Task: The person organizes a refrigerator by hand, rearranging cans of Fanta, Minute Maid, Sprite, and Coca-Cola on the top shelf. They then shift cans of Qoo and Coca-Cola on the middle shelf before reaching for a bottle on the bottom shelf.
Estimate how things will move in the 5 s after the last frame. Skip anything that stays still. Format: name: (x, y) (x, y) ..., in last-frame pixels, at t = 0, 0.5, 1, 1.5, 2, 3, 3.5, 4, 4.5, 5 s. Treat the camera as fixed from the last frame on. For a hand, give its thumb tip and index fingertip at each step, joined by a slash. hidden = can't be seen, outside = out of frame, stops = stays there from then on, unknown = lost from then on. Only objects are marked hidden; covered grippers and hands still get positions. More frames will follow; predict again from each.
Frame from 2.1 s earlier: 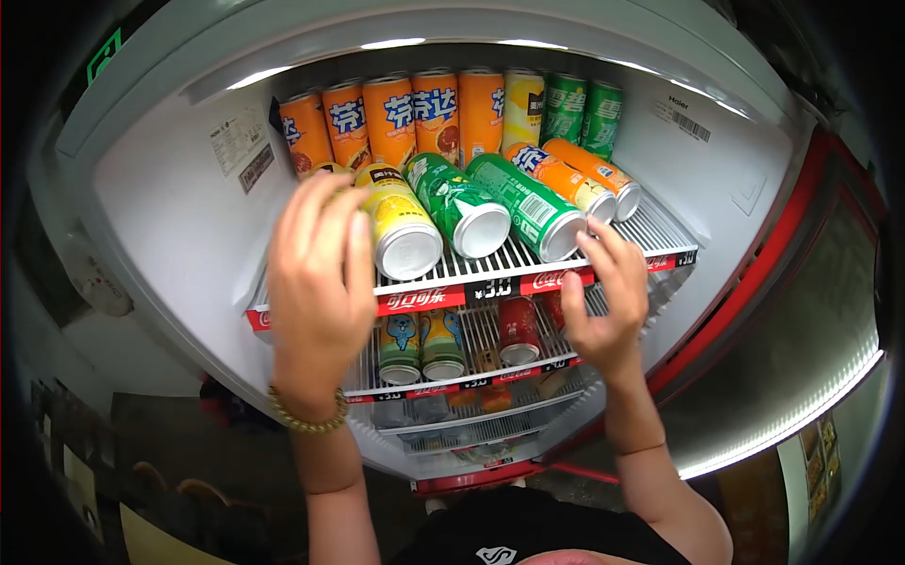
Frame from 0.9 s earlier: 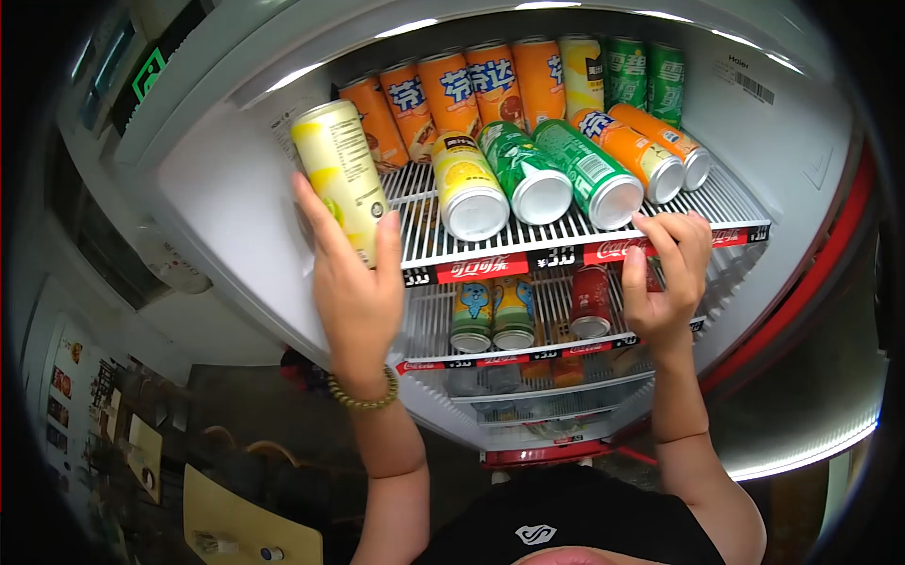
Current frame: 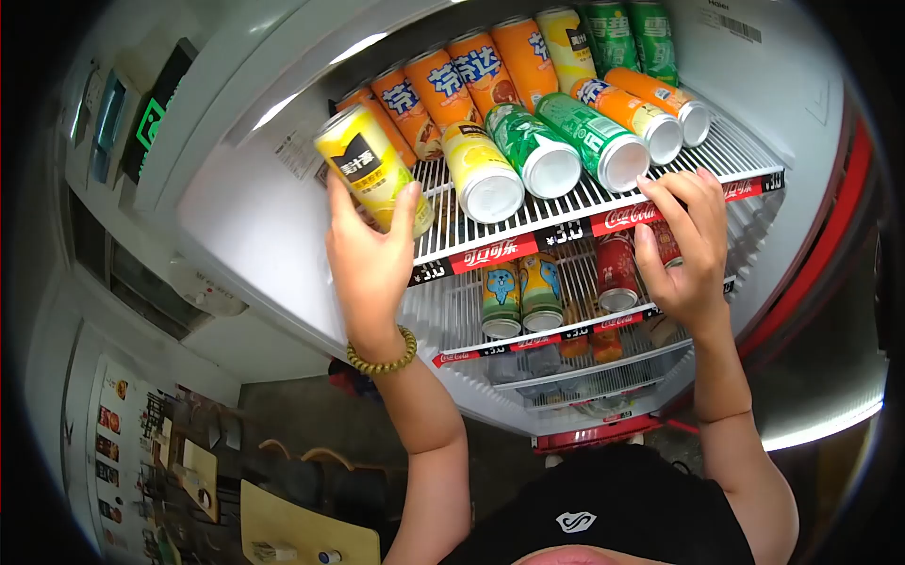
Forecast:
yellow Minute Maid can: (373, 169) (357, 179) stops
yellow Minute Maid can: (479, 171) (479, 171) (464, 160) (427, 144) (424, 152) (416, 149) stops
green Sprite can: (532, 148) (532, 148) (532, 148) (532, 148) (532, 148) (532, 151) (507, 106) (501, 123) (486, 125) (484, 121)
green Sprite can: (593, 140) (593, 140) (593, 140) (593, 140) (593, 140) (593, 140) (593, 140) (593, 140) (593, 140) (611, 134)
left hand: (414, 187)/(358, 157) (505, 187)/(450, 122) (479, 179)/(462, 135) (482, 210)/(480, 160) (521, 250)/(473, 206) (498, 274)/(459, 235) (492, 283)/(457, 238) stops
right hand: (649, 228)/(647, 184) (648, 228)/(646, 185) (647, 227)/(647, 186) (645, 226)/(644, 188) (516, 209)/(503, 165) (478, 155)/(504, 117) (491, 112)/(459, 54) (503, 104)/(465, 52) (471, 109)/(436, 72) (546, 100)/(539, 63)

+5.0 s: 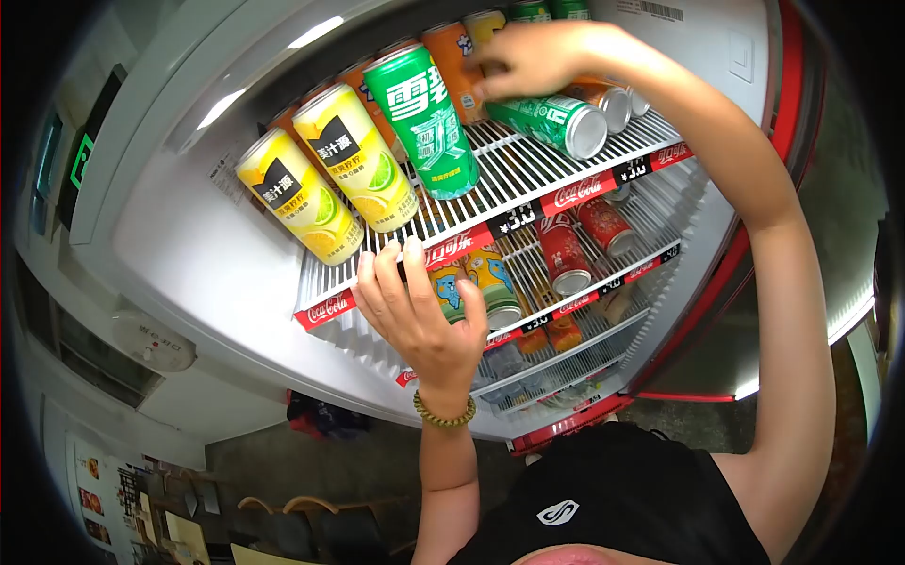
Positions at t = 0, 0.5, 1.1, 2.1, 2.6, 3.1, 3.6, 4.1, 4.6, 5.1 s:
green Sprite can: (546, 121) (532, 93) (515, 86) (490, 97) stops
orange Fanta can: (601, 102) (601, 102) (601, 102) (601, 102) (579, 98) (567, 91) (630, 72) (562, 80) (543, 78) (548, 79)
right hand: (479, 97)/(468, 64) (492, 97)/(476, 46) (478, 54)/(493, 15) (499, 95)/(454, 35) (562, 92)/(552, 68) (572, 104)/(551, 53) (624, 97)/(645, 20) (565, 134)/(564, 64) (560, 117)/(561, 27) (589, 82)/(585, 23)

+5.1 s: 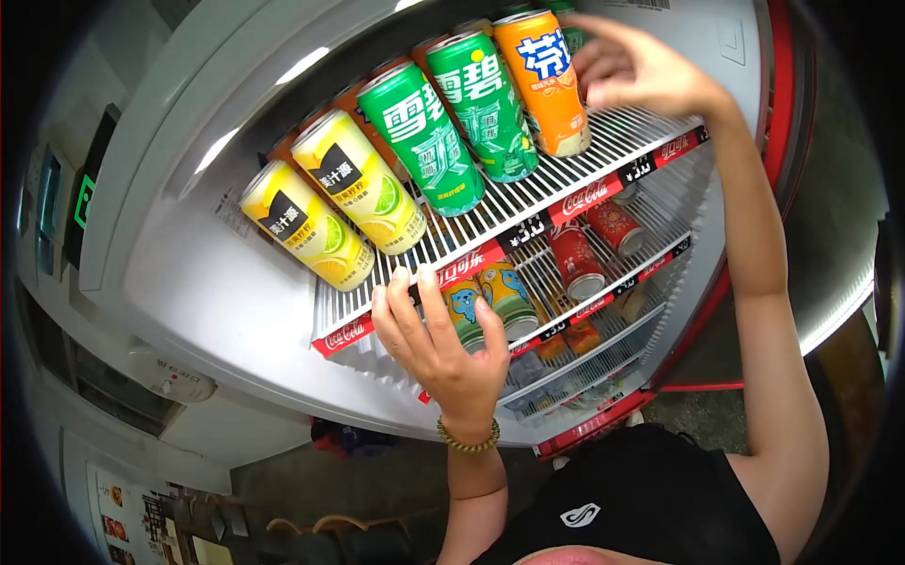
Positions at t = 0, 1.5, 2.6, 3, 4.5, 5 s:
orange Fanta can: hidden (640, 62) (604, 77) (607, 102) stops
left hand: (473, 304)/(424, 268) (472, 301)/(426, 269) (483, 314)/(433, 290) (468, 332)/(456, 318) (510, 305)/(483, 281) (519, 317)/(493, 284)
right hand: (584, 83)/(573, 22) (623, 85)/(619, 29) (635, 102)/(637, 62) (671, 142)/(659, 123) (631, 231)/(637, 189) (613, 245)/(612, 204)

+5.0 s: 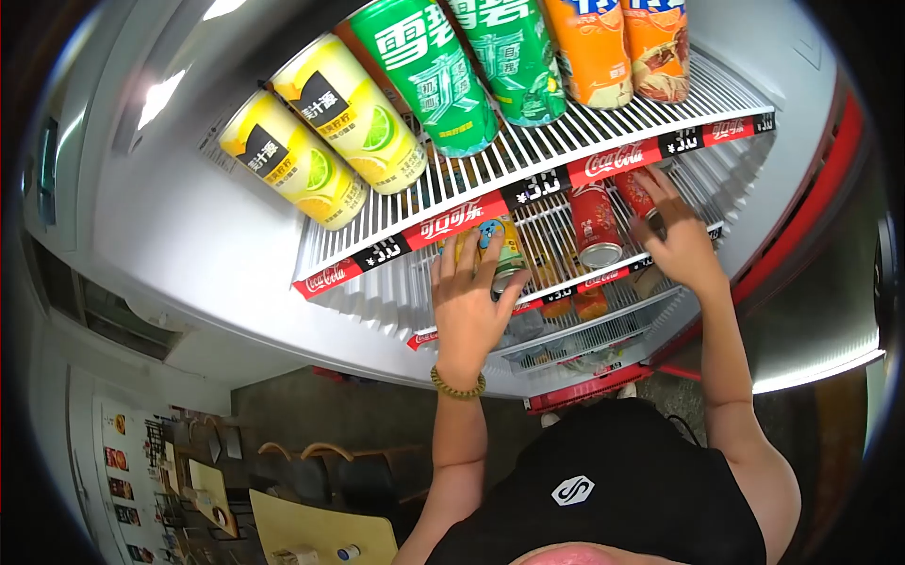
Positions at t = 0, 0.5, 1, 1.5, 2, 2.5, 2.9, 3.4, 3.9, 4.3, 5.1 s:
yellow-green Qoo can: (465, 257) (477, 249) (487, 245) (492, 251) (481, 254) (497, 252) (505, 250) (492, 254) (496, 259) (476, 249) (488, 241)
yellow-green Qoo can: (503, 251) (518, 249) (520, 246) (530, 253) (517, 241) (531, 238) (536, 241) (536, 238) (622, 198) stops
red Coca-Cola can: (594, 223) (594, 223) (594, 223) (594, 223) (594, 223) (575, 224) (573, 228) (575, 225) (549, 228) (519, 242) (533, 238)
red Coca-Cola can: (641, 198) (639, 199) (638, 198) (637, 195) (636, 192) (609, 198) (603, 196) (655, 195) stops
left hand: (524, 276)/(500, 236) (535, 276)/(512, 238) (537, 274)/(509, 243) (546, 270)/(520, 228) (527, 268)/(502, 231) (533, 274)/(518, 239) (536, 278)/(523, 242) (541, 276)/(530, 244) (539, 280)/(509, 239) (535, 286)/(503, 227) (560, 264)/(530, 213)
right hand: (639, 217)/(645, 172) (637, 199)/(642, 168) (629, 190)/(631, 165) unknown

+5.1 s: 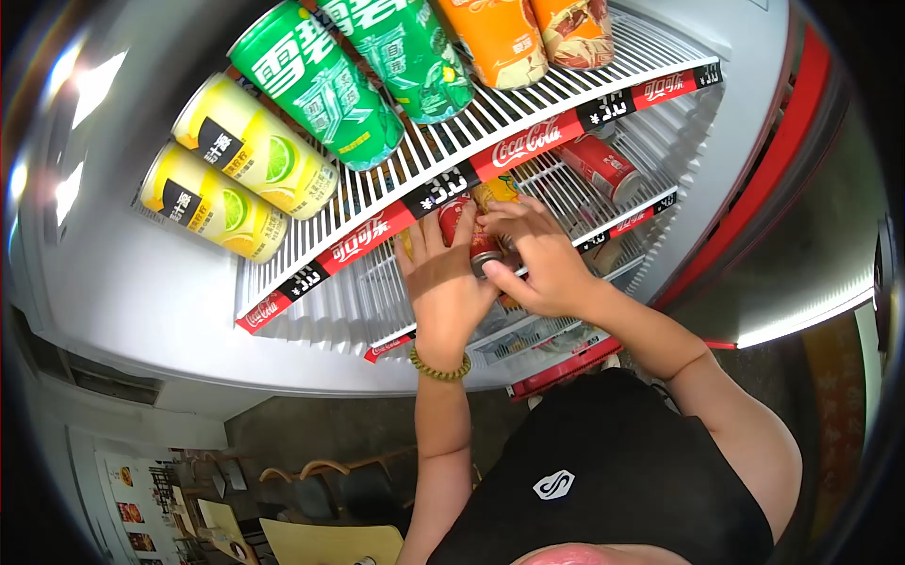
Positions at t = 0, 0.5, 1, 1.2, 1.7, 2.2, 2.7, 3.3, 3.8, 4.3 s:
yellow-green Qoo can: (410, 250) (434, 246) (475, 213) (470, 226) (470, 226) (470, 226) (470, 226) (434, 242) (439, 245) (532, 188)
red Coca-Cola can: (470, 234) (479, 228) (419, 244) (388, 263) (412, 259) (411, 265) stops
red Coca-Cola can: (600, 167) (596, 165) (593, 161) (593, 161) (593, 166) (522, 200) (502, 209) stops
left hand: (502, 256)/(463, 209) (505, 245)/(484, 199) (428, 243)/(405, 207) (391, 265)/(375, 242) (436, 269)/(412, 242) (436, 276)/(408, 249) (435, 276)/(407, 251) (435, 279)/(405, 251) (435, 278)/(404, 251) (433, 280)/(397, 255)
right hand: (492, 266)/(493, 223) (592, 187)/(596, 142) (592, 190)/(597, 142) (592, 188)/(598, 142) (589, 179)/(594, 139) (512, 219)/(510, 188) (521, 226)/(514, 204) (444, 264)/(420, 227) (446, 271)/(425, 220) (533, 214)/(512, 173)

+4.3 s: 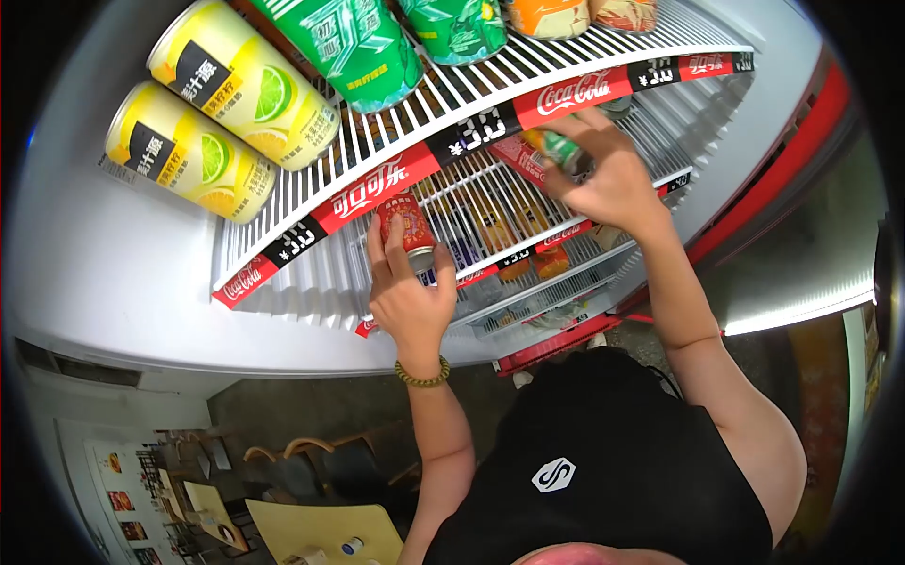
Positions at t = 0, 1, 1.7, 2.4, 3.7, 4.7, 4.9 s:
red Coca-Cola can: (406, 230) (411, 199) (398, 235) (396, 230) (397, 224) (389, 219) (389, 222)
red Coca-Cola can: (525, 161) (449, 192) (435, 215) (458, 192) (450, 192) (437, 196) (436, 200)
left hand: (436, 247)/(397, 219) (421, 191)/(385, 168) (423, 241)/(363, 214) (433, 243)/(389, 221) (434, 245)/(385, 211) (425, 241)/(380, 216) (425, 246)/(374, 218)
right hand: (551, 180)/(532, 133) (436, 185)/(451, 144) (437, 234)/(426, 179) (471, 232)/(450, 184) (452, 228)/(458, 155) (449, 233)/(441, 158) (454, 240)/(446, 157)

